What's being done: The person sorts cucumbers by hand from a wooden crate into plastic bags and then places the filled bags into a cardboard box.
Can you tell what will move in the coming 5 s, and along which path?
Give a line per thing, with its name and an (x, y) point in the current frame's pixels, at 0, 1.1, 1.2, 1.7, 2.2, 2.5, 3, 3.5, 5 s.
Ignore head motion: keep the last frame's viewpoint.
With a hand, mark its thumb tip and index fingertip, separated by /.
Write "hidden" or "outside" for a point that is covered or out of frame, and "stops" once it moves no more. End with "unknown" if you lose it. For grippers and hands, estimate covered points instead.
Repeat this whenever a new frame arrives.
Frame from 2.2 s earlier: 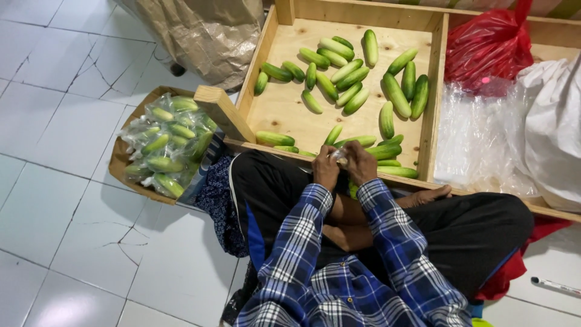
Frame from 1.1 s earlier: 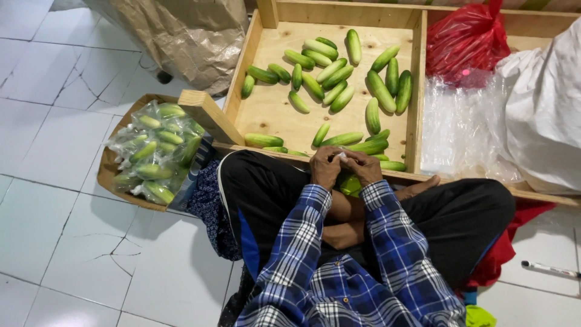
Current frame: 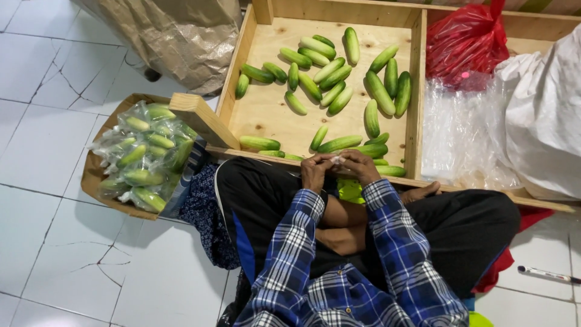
bagged cucumber: (338, 164) (334, 159) (333, 160) (333, 163) (329, 161) (329, 160) stops
left hand: (337, 159)/(336, 154) (331, 158)/(329, 154) (332, 160)/(330, 155) (330, 158)/(329, 155) (327, 157)/(324, 153) (326, 157)/(324, 154) (326, 155)/(322, 154) (329, 157)/(328, 154) (325, 153)/(324, 150)

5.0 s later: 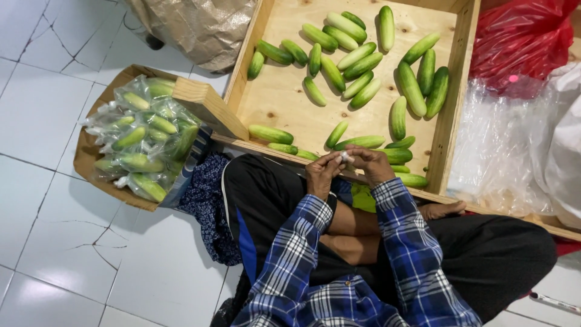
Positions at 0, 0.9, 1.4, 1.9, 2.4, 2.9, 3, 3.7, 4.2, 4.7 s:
bagged cucumber: (346, 161) (345, 161) (346, 162) (327, 154) (224, 169) (147, 180) (144, 185) (149, 188) (153, 189) (153, 187)
left hand: (343, 157)/(342, 153) (346, 159)/(339, 153) (338, 157)/(338, 156) (309, 155)/(309, 151) (182, 165)/(179, 162) (111, 175)/(114, 175) (111, 178)/(113, 178) (122, 178)/(122, 175) (132, 181)/(116, 174) (133, 182)/(117, 176)
right hand: (346, 158)/(346, 154) (346, 156)/(346, 153) (345, 167)/(351, 149) (329, 163)/(336, 139) (237, 181)/(245, 149) (164, 184)/(160, 171) (160, 189)/(153, 178) (168, 202)/(164, 186) stops

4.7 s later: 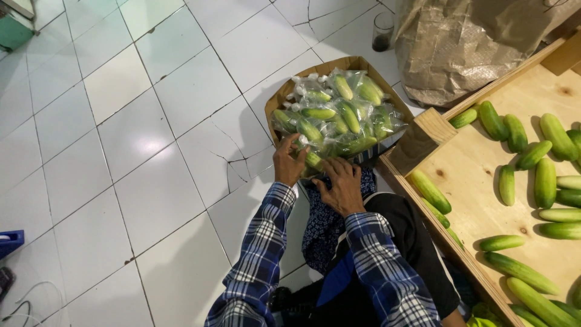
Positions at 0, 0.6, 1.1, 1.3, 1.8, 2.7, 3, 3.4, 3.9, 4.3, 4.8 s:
bagged cucumber: (313, 160) (310, 157) (297, 156) (292, 150) (289, 148) (291, 151) (299, 156) stops
bagged cucumber: (283, 119) (283, 119) (292, 133) (285, 128) (286, 127) (281, 123) stops
left hand: (305, 147)/(298, 134) (318, 160)/(305, 136) (285, 124)/(280, 109) (279, 117)/(274, 111) (276, 115)/(271, 110) (269, 110)/(268, 99) (266, 118)/(268, 111) (323, 166)/(325, 153) (413, 209)/(421, 205) (472, 254)/(482, 253) (517, 255)/(531, 241)
right hand: (314, 178)/(322, 162) (315, 172)/(321, 160) (298, 164)/(302, 143) (289, 161)/(292, 139) (291, 159)/(289, 134) (295, 165)/(293, 143) (314, 174)/(312, 165) (343, 177)/(341, 165) (421, 206)/(423, 192) (473, 254)/(480, 243) (539, 255)/(558, 248)

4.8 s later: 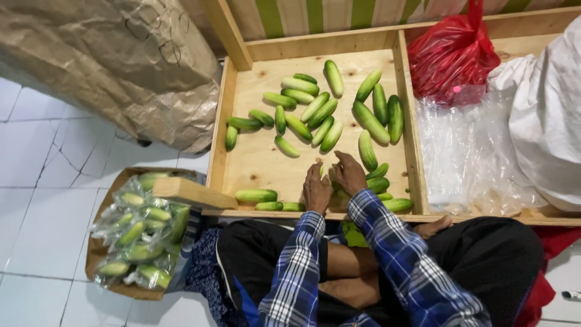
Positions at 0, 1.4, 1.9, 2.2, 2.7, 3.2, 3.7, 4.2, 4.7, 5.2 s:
pale green cucumber: (337, 185) (341, 176) (345, 180) (330, 208) (334, 201) (318, 197) (313, 212) (346, 232) (344, 234) (340, 238)
neon yellow-green cloth: (354, 234) (354, 234) (354, 234) (354, 234) (354, 234) (338, 237) (371, 224) (337, 215) (345, 204) (345, 208)
left hand: (325, 177)/(322, 163) (333, 172)/(333, 161) (308, 181)/(325, 178) (333, 192)/(333, 188) (334, 190)/(327, 185) (310, 188)/(313, 180) (303, 202)/(306, 193) (337, 219)/(341, 212) (335, 219)/(339, 204) (327, 225)/(337, 209)
right hand: (334, 165)/(335, 151) (343, 158)/(339, 155) (346, 188)/(346, 170) (335, 216)/(328, 203) (344, 244)/(363, 233) (349, 239)/(349, 224) (383, 219)/(382, 208) (355, 216)/(348, 197) (351, 211)/(349, 198) (350, 221)/(352, 207)

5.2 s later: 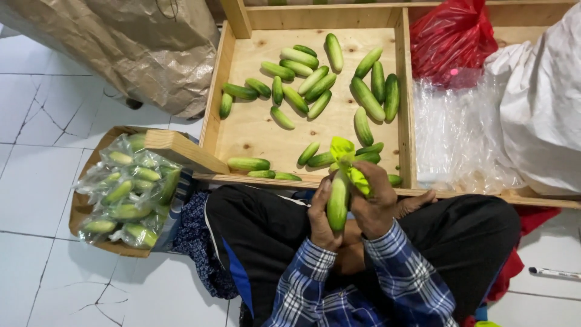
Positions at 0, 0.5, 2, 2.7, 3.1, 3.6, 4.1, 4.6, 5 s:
pale green cucumber: (339, 200) (339, 199) (339, 183) (339, 186) (341, 196) (321, 184) (357, 170) (434, 146) (431, 143)
neon yellow-green cloth: (350, 163) (349, 163) (329, 207) (331, 201) (358, 167) (345, 199) (352, 201) stops
left hand: (328, 183)/(338, 169) (329, 183)/(335, 173) (326, 184)/(337, 168) (319, 193)/(329, 186) (330, 175)/(344, 175) (308, 173)/(320, 171) (346, 157)/(362, 158) (441, 131)/(438, 137) (441, 130)/(434, 135)
right hand: (352, 179)/(356, 163) (351, 180)/(356, 164) (338, 236)/(338, 210) (341, 217)/(338, 201) (357, 179)/(365, 171) (348, 217)/(345, 200) (392, 183)/(391, 171) (448, 150)/(453, 141) (457, 149)/(464, 147)

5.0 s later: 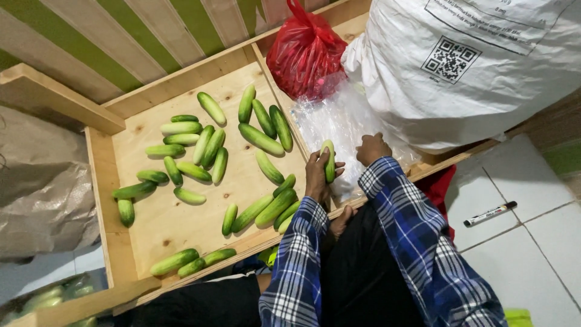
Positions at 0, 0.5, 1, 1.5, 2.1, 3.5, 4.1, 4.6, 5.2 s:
pale green cucumber: (328, 161) (327, 163) (309, 169) (284, 190) (245, 244) (254, 234) (257, 225) (253, 239) (256, 231)
small clear plastic bag: (354, 136) (343, 137) (329, 142) (289, 161) (257, 191) (220, 231) (219, 239) (221, 231) (225, 233)
left hand: (327, 148)/(328, 151) (326, 151)/(326, 153) (302, 161)/(311, 156) (281, 182)/(282, 172) (244, 240)/(239, 223) (204, 257)/(190, 248) (216, 254)/(190, 243) (236, 263)/(231, 260) (226, 265)/(225, 262)
right hand: (358, 147)/(364, 141) (349, 142)/(349, 140) (334, 155)/(330, 156) (319, 168)/(315, 167) (270, 191)/(275, 185) (263, 223)/(244, 227) (241, 241)/(249, 224) (240, 261)/(247, 243) (247, 252)/(252, 237)

